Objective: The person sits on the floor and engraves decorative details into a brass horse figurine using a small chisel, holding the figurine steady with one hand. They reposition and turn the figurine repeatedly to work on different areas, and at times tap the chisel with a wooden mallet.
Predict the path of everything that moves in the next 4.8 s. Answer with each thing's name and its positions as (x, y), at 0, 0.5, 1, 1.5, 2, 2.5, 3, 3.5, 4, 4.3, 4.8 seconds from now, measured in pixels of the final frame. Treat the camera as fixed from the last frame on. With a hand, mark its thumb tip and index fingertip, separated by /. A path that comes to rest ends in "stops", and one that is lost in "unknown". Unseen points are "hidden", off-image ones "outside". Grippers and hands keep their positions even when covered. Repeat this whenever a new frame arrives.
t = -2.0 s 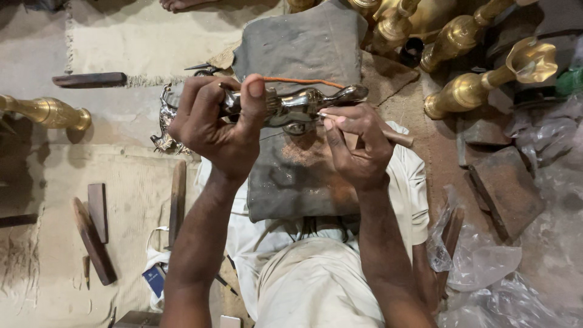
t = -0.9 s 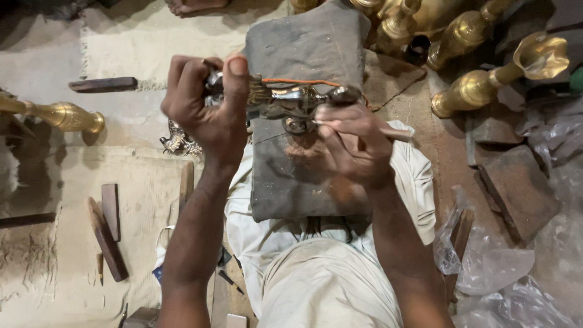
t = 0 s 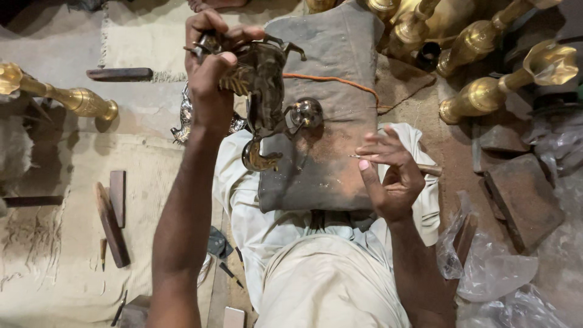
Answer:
dark shiny brass horse figurine: (262, 89) (250, 97) (280, 127) (299, 152) (297, 149) (299, 150) (298, 147) (333, 137) (342, 171) (316, 256) (329, 239)
small engraving chisel: (399, 164) (387, 163) (435, 164) (383, 157) (341, 135) (375, 164) (368, 136) (400, 127) (428, 80) (317, 154) (335, 162)
left hand: (225, 62)/(222, 25) (215, 77)/(206, 33) (231, 120)/(235, 113) (263, 159)/(258, 146) (268, 160)/(262, 142) (247, 168)/(265, 144) (261, 193)/(274, 157) (320, 150)/(308, 101) (341, 228)/(348, 181) (343, 310)/(334, 276) (349, 288)/(341, 271)
right hand: (363, 161)/(375, 159) (355, 161)/(357, 158) (405, 155)/(415, 137) (369, 149)/(374, 150) (323, 141)/(328, 134) (367, 162)/(372, 157) (360, 135)/(365, 130) (392, 120)/(399, 116) (427, 68)/(431, 69) (306, 156)/(310, 150) (323, 163)/(329, 158)

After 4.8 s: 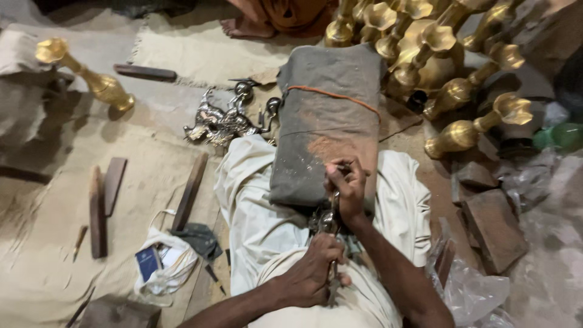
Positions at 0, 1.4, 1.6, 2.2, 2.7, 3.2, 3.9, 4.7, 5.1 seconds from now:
small engraving chisel: (341, 168) (311, 182) (327, 197) (340, 203) (353, 211) (357, 214) (332, 199) (316, 205) (318, 203)
wooden stick mallet: (444, 260) (450, 257) (471, 231) (426, 195) (420, 202) (445, 203) (406, 169) (376, 145) (393, 153)
left hand: (345, 280)/(342, 259) (315, 206)/(317, 184) (326, 219)/(334, 194) (333, 219)/(344, 194) (340, 224)/(358, 201) (334, 225)/(360, 204) (331, 217)/(332, 190) (325, 218)/(317, 204) (329, 215)/(321, 193)
right hand: (331, 167)/(335, 164) (437, 249)/(457, 263) (470, 225)/(489, 239) (436, 234)/(443, 207) (444, 229)/(447, 207) (449, 209)/(451, 195) (436, 182)/(424, 157) (406, 161)/(394, 139) (416, 168)/(402, 146)

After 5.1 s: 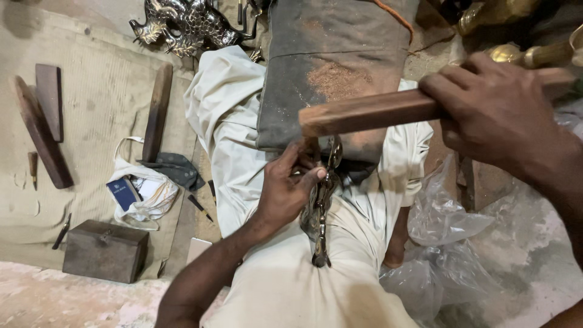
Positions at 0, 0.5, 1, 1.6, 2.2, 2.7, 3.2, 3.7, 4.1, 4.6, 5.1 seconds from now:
small engraving chisel: (313, 153) (345, 153) (360, 171) (364, 191) (341, 165) (304, 161) (306, 175) (343, 166) (358, 179) (358, 204) (337, 190)
wooden stick mallet: (424, 104) (453, 117) (428, 183) (482, 205) (444, 167) (396, 95) (403, 148) (454, 149) (487, 155) (443, 210) (436, 179)
left hand: (326, 169)/(319, 140) (334, 174)/(344, 144) (339, 182)/(361, 163) (329, 189)/(367, 181) (330, 180)/(343, 159) (319, 178)/(310, 168) (312, 185)/(313, 173) (331, 184)/(343, 154) (334, 189)/(362, 171) (329, 199)/(375, 201) (328, 197)/(351, 182)
right hand: (441, 119)/(431, 87) (449, 180)/(455, 131) (438, 208)/(455, 179) (441, 206)/(456, 187) (467, 183)/(469, 146) (444, 133)/(428, 97) (449, 161)/(434, 132) (459, 172)/(464, 139) (449, 178)/(460, 164) (454, 183)/(473, 179) (451, 165)/(473, 150)

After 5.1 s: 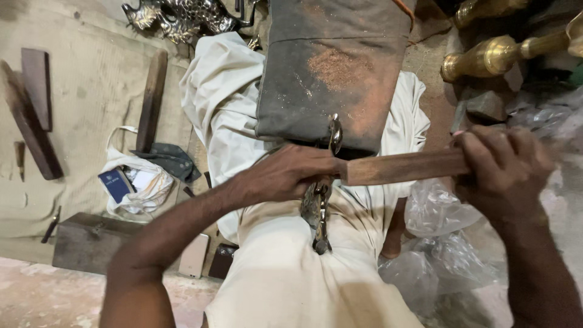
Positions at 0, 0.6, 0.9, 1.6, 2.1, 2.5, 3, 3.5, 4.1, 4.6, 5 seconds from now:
small engraving chisel: (337, 176) (296, 156) (298, 154) (342, 163) (353, 172) (348, 191) (342, 182) (321, 160) (295, 157) (335, 166) (340, 165)
wooden stick mallet: (433, 165) (376, 107) (381, 104) (432, 123) (445, 173) (427, 197) (439, 178) (421, 131) (398, 107) (401, 112) (429, 156)
left hand: (328, 183)/(351, 168) (310, 172)/(303, 157) (312, 173)/(306, 156) (330, 176)/(347, 151) (329, 181)/(356, 161) (321, 192)/(368, 188) (328, 189)/(350, 172) (320, 177)/(326, 150) (311, 175)/(300, 156) (327, 183)/(336, 155) (331, 181)/(342, 155)
right hand: (448, 152)/(469, 136) (435, 120)/(418, 95) (435, 112)/(412, 75) (448, 144)/(460, 105) (445, 166)/(466, 154) (446, 174)/(465, 171) (453, 154)/(470, 143) (452, 144)/(451, 97) (436, 110)/(414, 87) (439, 140)/(443, 106) (452, 180)/(457, 146)

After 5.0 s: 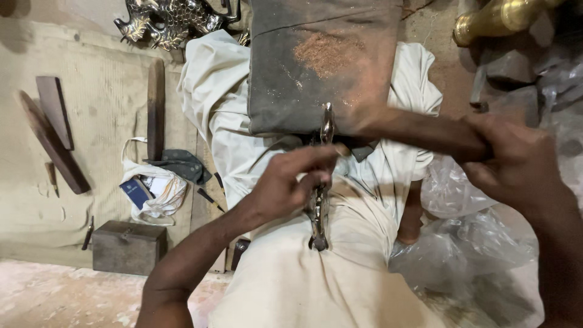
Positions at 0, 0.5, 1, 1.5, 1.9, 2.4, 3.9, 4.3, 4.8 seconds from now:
small engraving chisel: (334, 157) (319, 137) (319, 136) (348, 134) (354, 139) (344, 147) hidden hidden hidden
wooden stick mallet: (437, 135) (426, 110) (408, 91) (438, 87) (424, 140) (421, 147) (361, 136) (361, 163) (389, 149)
left hand: (326, 173)/(335, 146) (332, 155)/(319, 122) (330, 153)/(315, 118) (334, 160)/(346, 126) (334, 165)/(355, 126) (332, 166)/(339, 135) (319, 170)/(313, 158) (303, 186)/(307, 176) (320, 172)/(323, 163)
right hand: (464, 159)/(467, 121) (456, 131)/(459, 88) (455, 111)/(449, 68) (449, 135)/(459, 100) (441, 157)/(449, 128) (425, 168)/(439, 146) (438, 130)/(418, 88) (435, 155)/(423, 107) (451, 165)/(441, 120)

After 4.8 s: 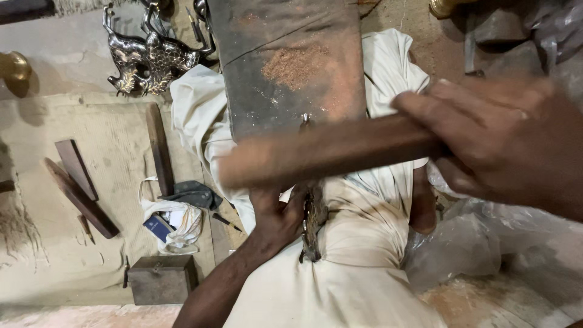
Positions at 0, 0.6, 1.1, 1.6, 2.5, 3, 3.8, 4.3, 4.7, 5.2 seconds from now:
small engraving chisel: hidden hidden (328, 164) (336, 164) (283, 180) hidden hidden hidden (321, 168) (330, 158)
wooden stick mallet: (364, 146) (397, 145) (444, 128) (440, 167) (386, 108) (374, 145) (379, 155) (394, 155) (424, 139) (423, 137)
left hand: (305, 180)/(305, 172) (307, 179)/(311, 159) (309, 185)/(330, 150) (312, 185)/(339, 151) (296, 179)/(294, 164) (299, 189)/(301, 178) (299, 191)/(303, 180) (305, 190)/(312, 170) (308, 187)/(320, 165) (313, 182)/(326, 153)
right hand: (430, 150)/(408, 106) (436, 153)/(425, 115) (423, 169)/(431, 136) (427, 177)/(434, 145) (401, 113)/(378, 84) (388, 128)/(361, 111) (419, 139)/(407, 121) (436, 154)/(431, 126) (431, 158)/(427, 123) (423, 166)/(414, 133)

